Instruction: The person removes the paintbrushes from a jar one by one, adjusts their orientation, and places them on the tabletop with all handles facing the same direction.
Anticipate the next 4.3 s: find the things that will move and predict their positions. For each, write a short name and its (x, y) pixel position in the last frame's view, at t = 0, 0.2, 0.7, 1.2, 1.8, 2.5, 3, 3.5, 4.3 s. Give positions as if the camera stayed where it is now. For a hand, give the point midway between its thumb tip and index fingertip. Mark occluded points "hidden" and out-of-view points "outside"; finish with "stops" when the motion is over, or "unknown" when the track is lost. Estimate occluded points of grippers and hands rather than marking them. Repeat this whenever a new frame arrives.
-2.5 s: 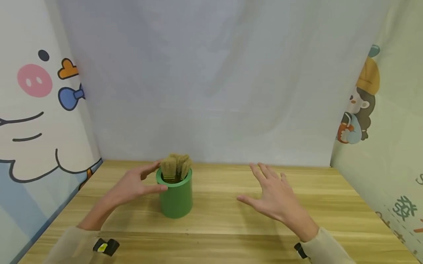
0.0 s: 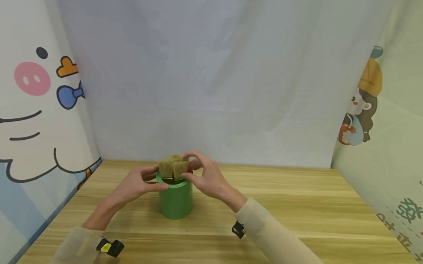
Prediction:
yellow-handled paintbrush: (180, 173) (180, 173) (180, 172) (181, 159) (199, 151) (218, 186) (215, 195) (213, 199) (212, 205)
right hand: (181, 164) (182, 165) (181, 163) (184, 144) (204, 129) (218, 160) (214, 169) (213, 174) (212, 182)

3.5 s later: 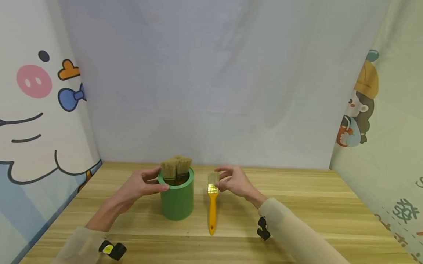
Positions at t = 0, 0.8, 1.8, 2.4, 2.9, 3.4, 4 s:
yellow-handled paintbrush: (213, 200) (212, 206) (212, 209) stops
right hand: (213, 175) (212, 183) (211, 186) (211, 187) (212, 184) (210, 180) (203, 177)

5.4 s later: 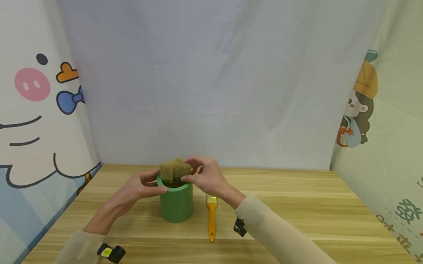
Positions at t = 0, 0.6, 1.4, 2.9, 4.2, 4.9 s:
yellow-handled paintbrush: (182, 175) (180, 174) (180, 173) (201, 163) (228, 200) (230, 204)
right hand: (182, 168) (180, 167) (182, 164) (204, 145) (228, 173) (229, 178)

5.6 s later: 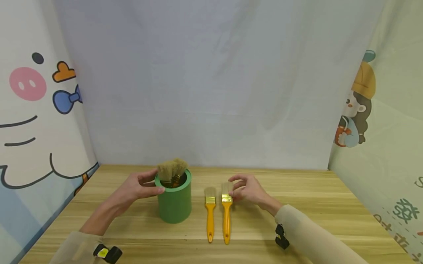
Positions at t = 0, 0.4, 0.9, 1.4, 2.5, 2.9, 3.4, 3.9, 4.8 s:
right hand: (225, 185) (225, 187) (223, 189) (223, 189) (224, 190) (227, 189) (229, 189) (217, 192) (195, 185)

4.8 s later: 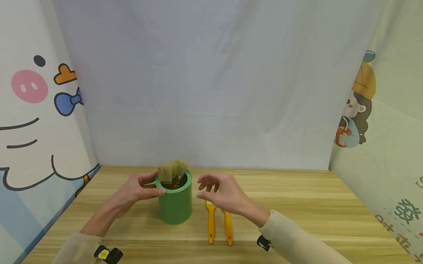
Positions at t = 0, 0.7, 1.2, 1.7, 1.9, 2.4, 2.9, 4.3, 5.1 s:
yellow-handled paintbrush: hidden hidden hidden (169, 177) (169, 177) (170, 177) (171, 176) (183, 155) (208, 170)
right hand: (195, 186) (178, 177) (168, 173) (168, 172) (169, 172) (170, 172) (171, 171) (186, 137) (209, 150)

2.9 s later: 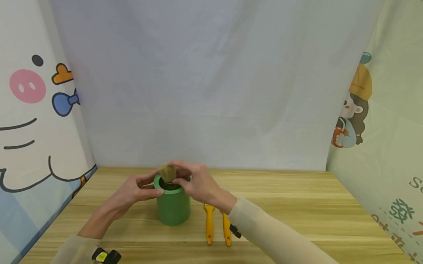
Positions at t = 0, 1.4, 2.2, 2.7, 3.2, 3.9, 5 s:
yellow-handled paintbrush: (170, 177) (183, 156) (208, 170) (219, 185) (229, 195) (242, 207) (243, 215)
right hand: (170, 171) (186, 137) (209, 150) (218, 162) (228, 169) (240, 180) (239, 190)

